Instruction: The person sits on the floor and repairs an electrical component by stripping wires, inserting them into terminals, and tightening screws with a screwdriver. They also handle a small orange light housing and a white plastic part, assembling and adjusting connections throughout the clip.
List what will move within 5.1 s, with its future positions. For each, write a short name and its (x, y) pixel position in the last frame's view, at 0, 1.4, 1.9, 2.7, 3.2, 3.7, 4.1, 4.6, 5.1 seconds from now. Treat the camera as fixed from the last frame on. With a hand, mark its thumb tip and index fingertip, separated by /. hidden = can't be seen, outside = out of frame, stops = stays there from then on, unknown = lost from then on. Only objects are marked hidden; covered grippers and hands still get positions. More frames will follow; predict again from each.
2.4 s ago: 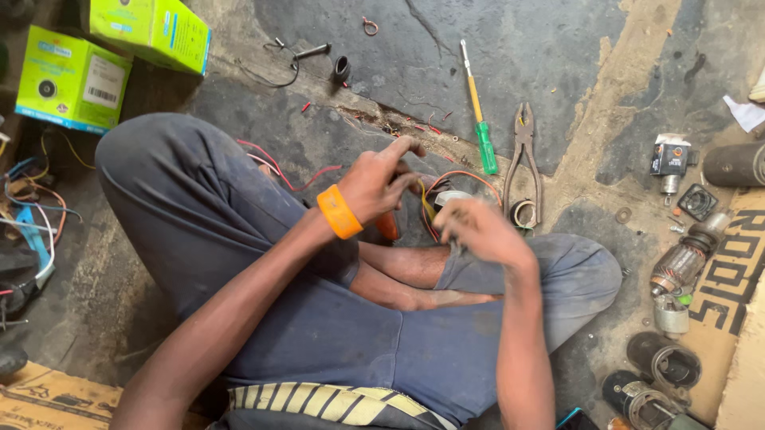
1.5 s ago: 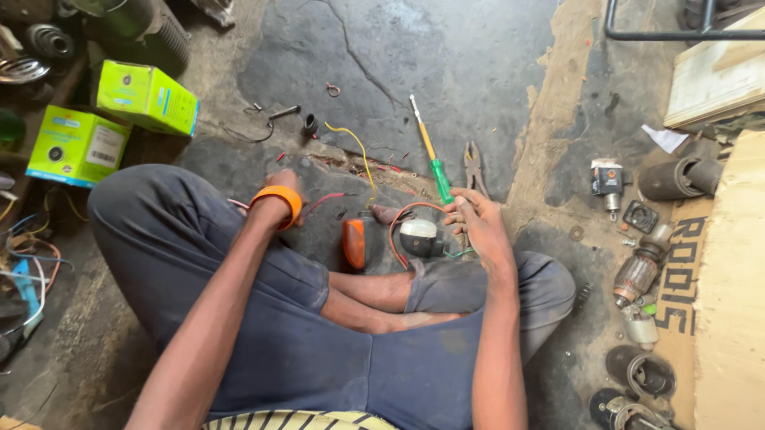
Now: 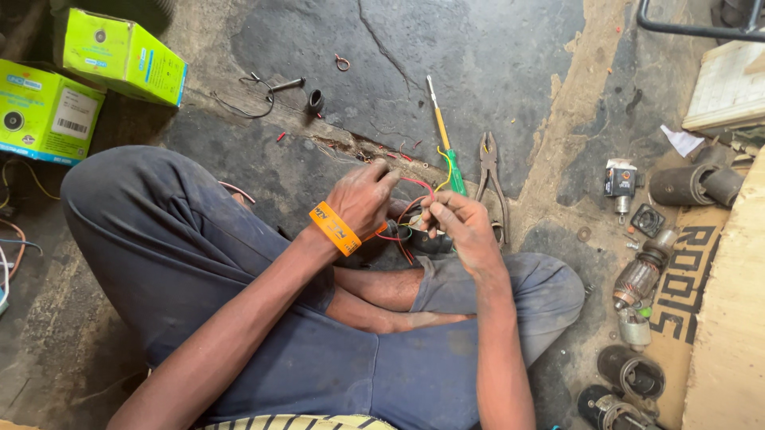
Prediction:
orange indicator lamp with yellow lead: (379, 227) (358, 237) (360, 234) (354, 242) (352, 240) (342, 246) (335, 241) (341, 226) (353, 246)
loose red wire: (415, 182) (385, 267) (346, 165) (233, 107) (317, 105) (292, 116) (287, 159) (494, 221) (494, 221)
left hand: (386, 194)/(395, 174) (404, 200)/(404, 215) (344, 125)/(354, 130) (218, 65)/(223, 62) (326, 115)/(322, 114) (275, 82)/(286, 76) (270, 87)/(283, 84) (290, 95)/(278, 86) (343, 198)/(341, 192)
right hand: (434, 207)/(424, 204) (415, 209)/(414, 203) (464, 181)/(459, 172) (550, 179)/(529, 174) (476, 185)/(465, 179) (418, 187)/(412, 178) (358, 183)/(360, 161) (334, 232)/(349, 182) (368, 206)/(359, 184)

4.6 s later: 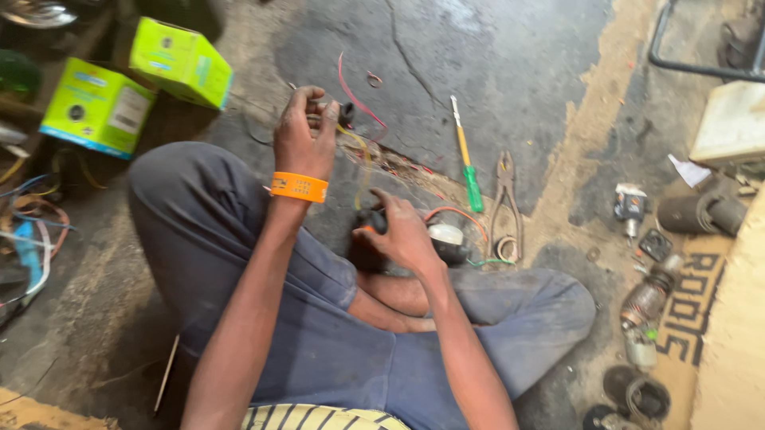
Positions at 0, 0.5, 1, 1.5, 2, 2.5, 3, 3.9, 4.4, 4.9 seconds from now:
orange indicator lamp with yellow lead: (373, 227) (374, 250) (378, 252) (398, 251) (416, 213) (414, 206) (419, 207) (382, 189) (348, 140) (319, 130)
left hand: (334, 104)/(323, 96) (366, 205)/(364, 199) (371, 219)/(369, 211) (414, 246)/(399, 215) (414, 225)/(428, 196) (418, 218)/(428, 189) (429, 218)/(423, 194) (375, 134)/(381, 144) (362, 148)/(353, 119) (330, 142)/(321, 101)
right hand: (359, 234)/(376, 188) (392, 212)/(384, 191) (416, 209)/(414, 199) (439, 202)/(435, 194) (494, 182)/(488, 174) (437, 208)/(439, 195) (435, 202)/(435, 201) (549, 212)/(548, 205) (515, 216)/(512, 210) (456, 253)/(454, 221)

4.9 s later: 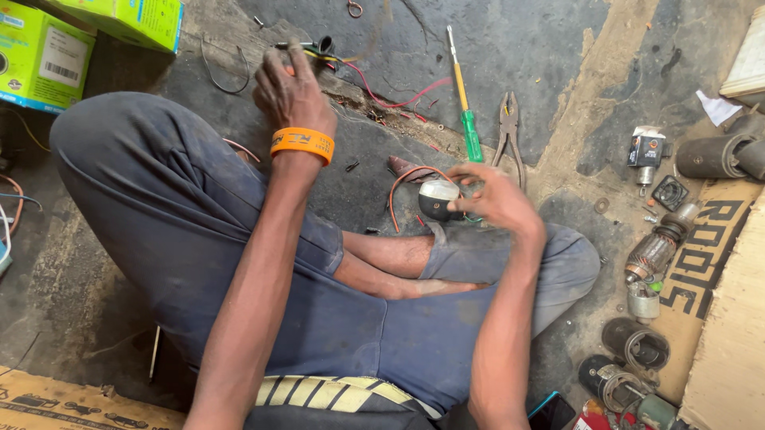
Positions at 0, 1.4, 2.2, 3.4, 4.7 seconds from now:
orange indicator lamp with yellow lead: (290, 74) (290, 93) stops
black lamp housing with wires: (439, 207) (407, 139) (406, 169) (440, 246) (436, 223)
white plastic lamp lens: (439, 190) (425, 143) (417, 175) (453, 252) (444, 230)
green-handled screwdriver: (465, 104) (483, 92) (516, 152) (486, 230) (521, 267)
left hand: (306, 88)/(290, 37) (418, 132)/(425, 135) (411, 142)/(420, 151) (447, 278)/(456, 244) (439, 251)/(442, 207)
right hand: (451, 211)/(450, 176) (495, 131)/(502, 118) (587, 141)/(586, 126) (584, 218)/(551, 254) (542, 293)/(533, 255)

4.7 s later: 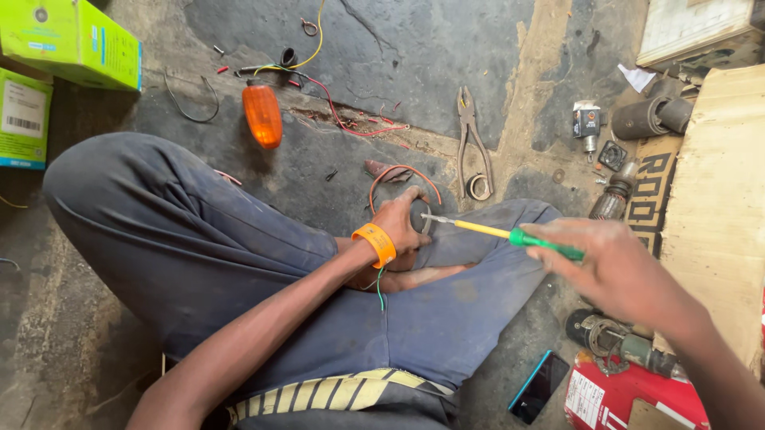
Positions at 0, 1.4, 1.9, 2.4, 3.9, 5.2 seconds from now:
black lamp housing with wires: (418, 215) (367, 136) (362, 146) (378, 164) (380, 162) (379, 158)
white plastic lamp lens: (428, 220) hidden (374, 151) (391, 169) (393, 167) (391, 161)
green-handled screwdriver: (506, 234) (460, 179) (462, 123) (458, 122) (466, 114) (438, 138)
left hand: (427, 240)/(422, 199) (373, 152)/(374, 112) (375, 170)/(365, 125) (385, 193)/(385, 152) (387, 192)/(387, 149) (387, 174)/(382, 138)
right hand: (526, 254)/(512, 224) (494, 192)/(477, 190) (493, 114)/(516, 97) (424, 133)/(447, 99) (416, 142)/(439, 98) (422, 153)/(433, 139)

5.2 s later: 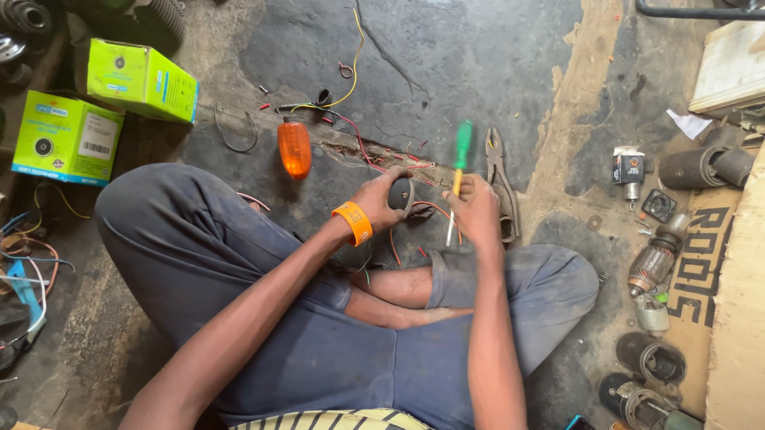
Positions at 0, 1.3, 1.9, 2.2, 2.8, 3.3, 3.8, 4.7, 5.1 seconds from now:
white plastic lamp lens: (410, 198) (411, 198) (422, 186) (428, 182) (432, 186) (427, 207) (406, 251) stops
green-handled screwdriver: (458, 179) (429, 166) stops
left hand: (408, 210)/(406, 175) (404, 209)/(397, 179) (408, 194)/(412, 168) (400, 181)/(406, 164) (395, 163)/(415, 169) (398, 164)/(418, 171) (393, 162)/(408, 174) (415, 170)/(409, 170) (414, 171)/(409, 171)
right hand: (445, 191)/(458, 178) (431, 182)/(430, 175) (422, 188)/(417, 173) (439, 179)/(425, 168) (448, 185)/(428, 163) (430, 189)/(414, 194) (420, 193)/(419, 181) (412, 200)/(418, 187) (411, 200)/(412, 190)

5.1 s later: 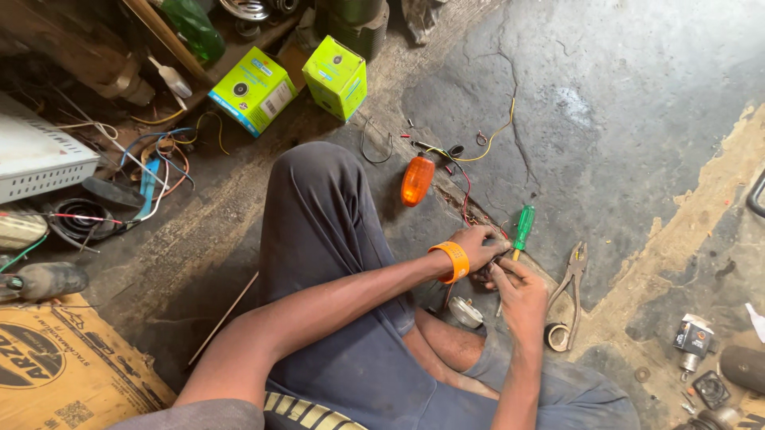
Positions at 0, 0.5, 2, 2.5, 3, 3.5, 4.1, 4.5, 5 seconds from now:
black lamp housing with wires: (490, 260) (492, 257) (494, 266) (492, 269) (510, 273) hidden hidden hidden (512, 278)
left hand: (508, 246)/(497, 243) (508, 236)/(490, 235) (513, 240)/(482, 253) (519, 244)/(486, 250) (529, 240)/(500, 248) (534, 244)/(497, 230) (511, 240)/(489, 248) (535, 249)/(514, 257) (532, 265)/(513, 245)
right hand: (493, 269)/(496, 260) (492, 263)/(496, 253) (491, 269)/(498, 259) (491, 263)/(494, 258) (501, 269)/(509, 258) (503, 250)/(509, 237) (479, 226)/(490, 212) (498, 244)/(508, 226) (503, 280)/(506, 272)

